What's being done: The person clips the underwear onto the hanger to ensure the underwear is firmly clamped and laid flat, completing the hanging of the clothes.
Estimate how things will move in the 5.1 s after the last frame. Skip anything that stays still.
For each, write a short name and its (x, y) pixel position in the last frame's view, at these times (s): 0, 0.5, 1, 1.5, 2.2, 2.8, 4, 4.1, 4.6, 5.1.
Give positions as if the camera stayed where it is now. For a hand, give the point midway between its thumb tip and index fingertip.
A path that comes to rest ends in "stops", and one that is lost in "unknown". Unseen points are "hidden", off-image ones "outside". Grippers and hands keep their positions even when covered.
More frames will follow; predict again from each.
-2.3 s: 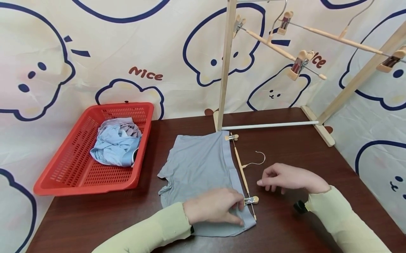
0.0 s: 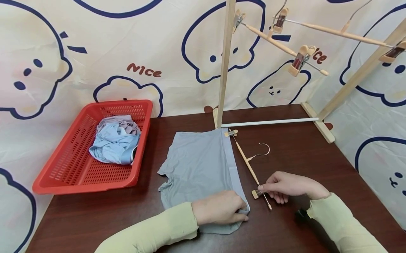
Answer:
grey boxer briefs: (199, 173) (205, 172) (206, 172) (207, 172) (207, 172) (211, 176) (224, 187) (224, 187) (226, 186) (232, 182)
wooden clip hanger: (247, 162) (249, 156) (247, 157) (246, 158) (247, 160) (249, 162) (253, 160) (253, 160) (256, 159) (260, 152)
left hand: (238, 219) (246, 215) (249, 211) (251, 206) (256, 206) (261, 212) (229, 116) (227, 108) (221, 87) (220, 86)
right hand: (264, 193) (264, 181) (261, 181) (259, 182) (248, 170) (244, 167) (252, 164) (252, 164) (254, 163) (259, 154)

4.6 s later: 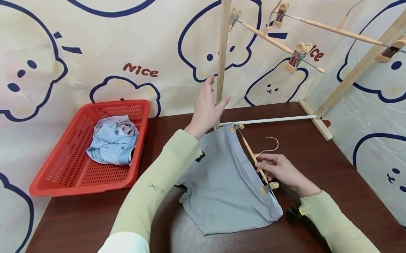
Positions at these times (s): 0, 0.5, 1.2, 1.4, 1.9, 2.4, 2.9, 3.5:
grey boxer briefs: (225, 185) (231, 181) (253, 163) (262, 157) (286, 143) (303, 132) (319, 123) (339, 109)
wooden clip hanger: (254, 157) (259, 150) (280, 135) (290, 130) (314, 115) (332, 103) (350, 93) (375, 74)
right hand: (253, 162) (258, 153) (278, 138) (288, 132) (311, 118) (329, 106) (348, 93) (374, 70)

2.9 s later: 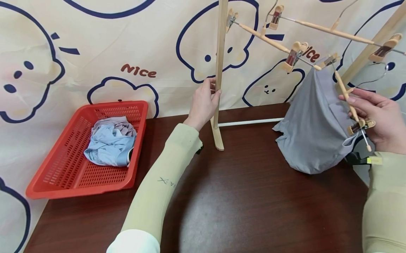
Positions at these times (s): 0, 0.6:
grey boxer briefs: (316, 123) (335, 109)
wooden clip hanger: (346, 93) (370, 75)
right hand: (344, 93) (368, 71)

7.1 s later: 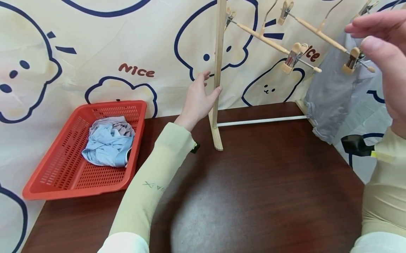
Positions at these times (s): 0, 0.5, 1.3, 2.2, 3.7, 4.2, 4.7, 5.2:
light blue boxer briefs: (107, 146) (107, 146) (107, 146) (107, 146) (107, 146) (107, 146) (111, 148) (115, 150)
left hand: (211, 79) (195, 76) (154, 82) (120, 97) (99, 123) (105, 135) unknown

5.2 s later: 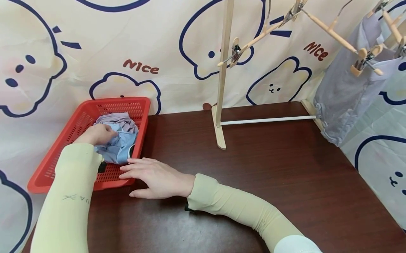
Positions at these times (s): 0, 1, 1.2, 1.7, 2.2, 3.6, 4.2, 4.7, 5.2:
light blue boxer briefs: (119, 146) (124, 128) (132, 123) (152, 116) (169, 116) (202, 132) (213, 122) (218, 135) (212, 178)
left hand: (109, 137) (113, 92) (125, 91) (147, 94) (162, 99) (177, 125) (166, 98) (156, 99) (164, 126)
right hand: (121, 187) (122, 187) (123, 187) (145, 160) (171, 124) (234, 103) (262, 97) (282, 103) (254, 122)

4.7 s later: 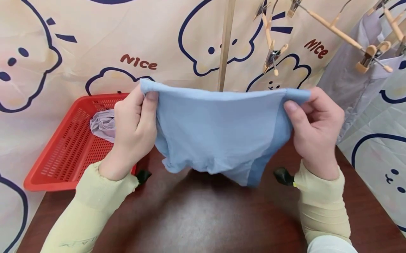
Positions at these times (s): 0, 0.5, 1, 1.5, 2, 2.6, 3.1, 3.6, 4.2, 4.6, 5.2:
light blue boxer briefs: (219, 134) (213, 176) (217, 189) (216, 180) (216, 181) (216, 178) (216, 178) (212, 177) (212, 177) (215, 180) (214, 175)
left hand: (155, 95) (163, 123) (179, 140) (180, 122) (194, 164) (177, 166) (172, 188) (167, 184) (171, 185) unknown
right hand: (283, 101) (254, 119) (233, 137) (235, 124) (223, 152) (228, 163) (228, 169) (229, 170) (229, 196) (236, 203) (216, 209)

